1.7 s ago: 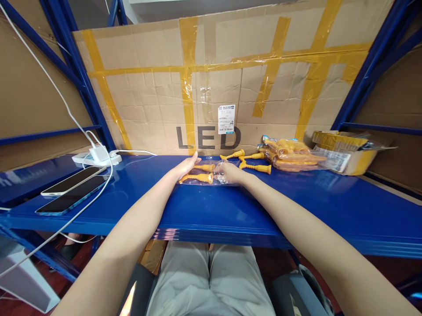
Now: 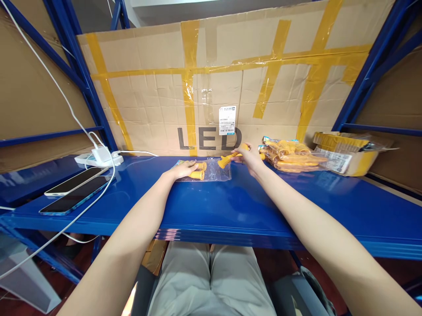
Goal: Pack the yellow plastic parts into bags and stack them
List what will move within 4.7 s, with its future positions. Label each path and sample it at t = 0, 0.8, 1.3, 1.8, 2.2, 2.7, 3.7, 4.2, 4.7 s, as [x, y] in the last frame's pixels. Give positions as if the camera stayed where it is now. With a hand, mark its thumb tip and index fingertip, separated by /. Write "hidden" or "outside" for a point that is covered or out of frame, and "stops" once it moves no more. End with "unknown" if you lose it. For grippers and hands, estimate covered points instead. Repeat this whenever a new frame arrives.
yellow plastic part: [233, 156] [224, 169] [217, 167] [213, 163] [212, 163] [210, 165] stops
right hand: [235, 149]/[239, 141] [232, 174]/[230, 173] [227, 170]/[225, 169] [220, 167]/[222, 163] [221, 169]/[225, 164] [221, 170]/[224, 168] [220, 169]/[220, 172] [212, 176]/[213, 177] [214, 177]/[210, 181]

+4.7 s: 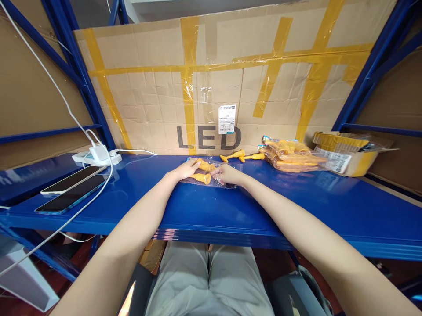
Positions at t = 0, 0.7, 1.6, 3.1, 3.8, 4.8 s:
yellow plastic part: [253, 157] [253, 157] [253, 157] [253, 157] [254, 160] [256, 173]
left hand: [202, 161]/[201, 159] [205, 162]/[204, 158] [203, 164]/[201, 160] [193, 161]/[191, 159] stops
right hand: [213, 177]/[209, 180] [205, 180]/[212, 182] [209, 178]/[209, 177] [241, 163]/[239, 159] [244, 164]/[241, 159] [252, 170]/[250, 163]

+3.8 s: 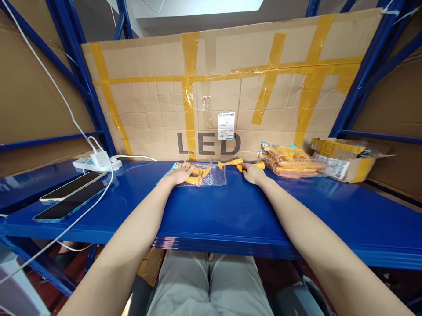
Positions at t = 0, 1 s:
yellow plastic part: [254, 166] [256, 179]
right hand: [244, 170]/[241, 165] [252, 176]/[250, 169]

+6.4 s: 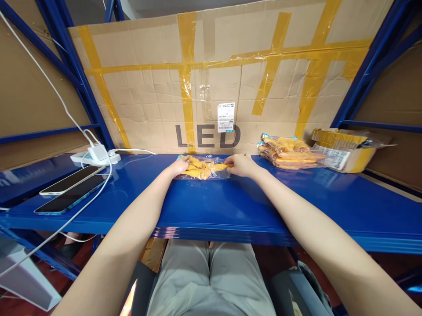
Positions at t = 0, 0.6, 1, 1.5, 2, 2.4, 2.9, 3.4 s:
yellow plastic part: [221, 167] [213, 166] [207, 167] hidden hidden hidden hidden hidden
left hand: [193, 159]/[193, 156] [196, 158]/[200, 160] [201, 153]/[205, 161] unknown
right hand: [229, 168]/[224, 165] [221, 170]/[218, 169] [215, 172]/[213, 169] [217, 167]/[215, 163] [216, 167]/[219, 165] [215, 169]/[218, 165] [219, 163]/[219, 164] [217, 168]/[219, 169]

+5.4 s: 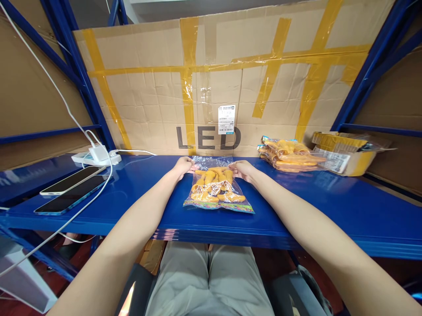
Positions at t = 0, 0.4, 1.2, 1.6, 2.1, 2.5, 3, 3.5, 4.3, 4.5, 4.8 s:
clear plastic bag: [216, 186] [215, 185] [207, 185] [207, 187] [210, 191] [233, 150] [293, 142] stops
left hand: [196, 164]/[195, 162] [197, 168]/[197, 163] [188, 167]/[194, 170] [193, 162]/[198, 166] [198, 160]/[204, 165] [187, 157]/[192, 153] [191, 159]/[195, 156] [194, 161]/[198, 158] [191, 169]/[189, 165] [179, 166]/[175, 160] [137, 167]/[118, 148]
right hand: [226, 167]/[228, 165] [229, 169]/[227, 164] [228, 165]/[229, 169] [220, 168]/[227, 169] [220, 170]/[216, 172] [249, 143]/[246, 141] [291, 140]/[297, 141] unknown

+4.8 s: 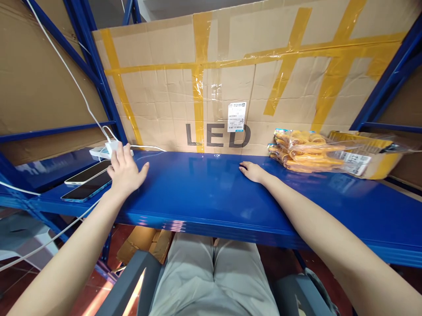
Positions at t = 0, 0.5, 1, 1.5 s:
left hand: [149, 162]/[132, 143] [146, 161]/[125, 148] [193, 160]/[192, 143] [207, 163]/[205, 157]

